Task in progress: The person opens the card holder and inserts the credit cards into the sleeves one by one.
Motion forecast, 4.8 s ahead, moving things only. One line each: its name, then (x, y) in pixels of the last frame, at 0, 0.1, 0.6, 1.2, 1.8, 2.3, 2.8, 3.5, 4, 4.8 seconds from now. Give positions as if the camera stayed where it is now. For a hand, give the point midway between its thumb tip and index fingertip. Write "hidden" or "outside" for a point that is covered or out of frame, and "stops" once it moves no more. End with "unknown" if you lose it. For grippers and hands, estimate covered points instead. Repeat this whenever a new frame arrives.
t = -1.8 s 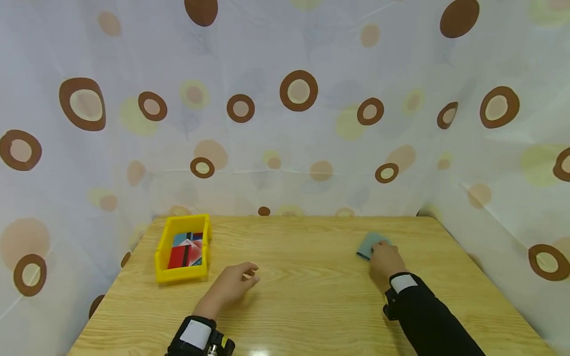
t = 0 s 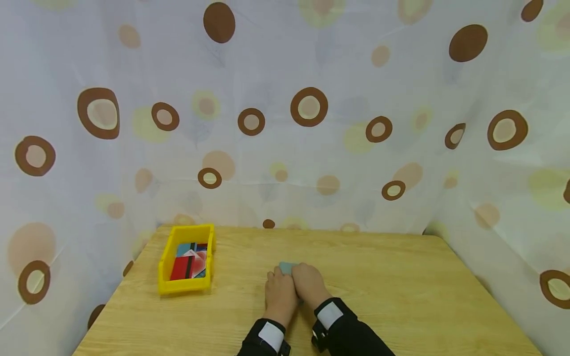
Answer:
teal card holder: (287, 272) (288, 272) (293, 281) (281, 279) (278, 279) (283, 278) (277, 275) stops
left hand: (296, 281) (297, 282) (301, 282) (260, 271) (255, 277) (284, 269) (301, 278) (276, 268) (263, 276) (298, 272)
right hand: (303, 275) (304, 275) (329, 281) (331, 277) (332, 277) (323, 271) (322, 273) stops

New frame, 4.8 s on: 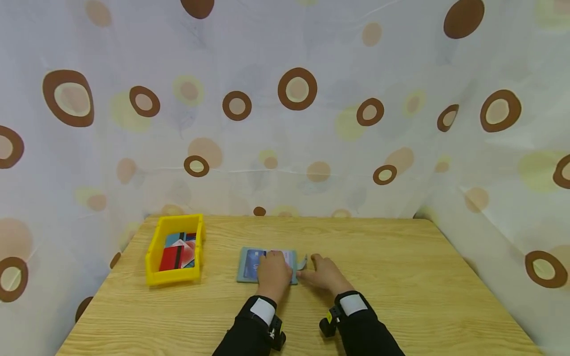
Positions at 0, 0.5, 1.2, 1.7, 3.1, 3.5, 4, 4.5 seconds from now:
teal card holder: (266, 265) (266, 265) (280, 271) (267, 268) stops
left hand: (290, 260) (291, 260) (278, 257) (253, 259) (285, 260) (258, 263) (255, 265) (243, 245)

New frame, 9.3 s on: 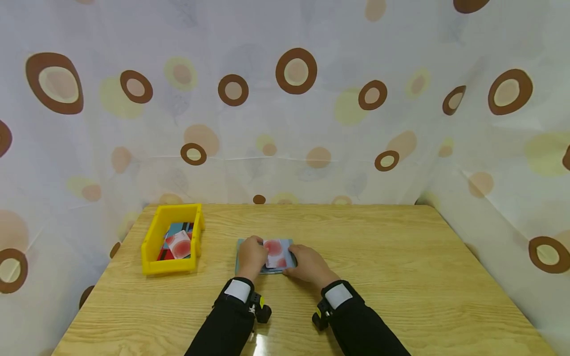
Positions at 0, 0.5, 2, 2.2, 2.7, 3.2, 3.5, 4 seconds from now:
teal card holder: (266, 258) (266, 257) (279, 250) (280, 252) (279, 251) (277, 254) (278, 252) (283, 248)
white card with red circles: (274, 253) (279, 254) (291, 247) (292, 249) (290, 247) (281, 243) (284, 242) (270, 247)
left hand: (273, 242) (276, 244) (277, 259) (278, 256) (278, 256) (278, 255) (278, 255) (274, 250)
right hand: (293, 257) (292, 257) (306, 244) (303, 245) (298, 248) (296, 251) (295, 245) (278, 252)

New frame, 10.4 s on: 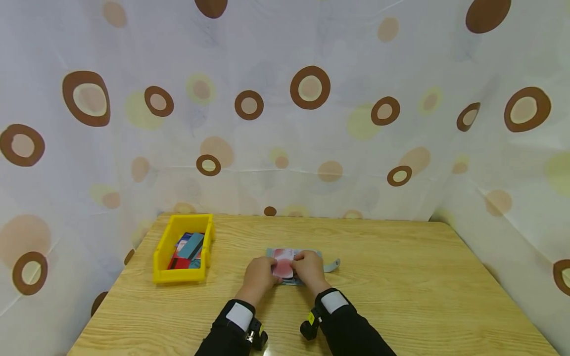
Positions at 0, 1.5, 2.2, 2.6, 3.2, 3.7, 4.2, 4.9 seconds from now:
teal card holder: (292, 271) (279, 270) stops
white card with red circles: (284, 263) (265, 267) stops
teal card with black stripe: (191, 246) (191, 246) (192, 244) (193, 243) (194, 243) (195, 242) (189, 231) (249, 234)
left hand: (286, 269) (269, 272) (231, 230) (199, 240) (203, 251) (204, 252) (197, 244) (253, 236)
right hand: (298, 259) (305, 268) stops

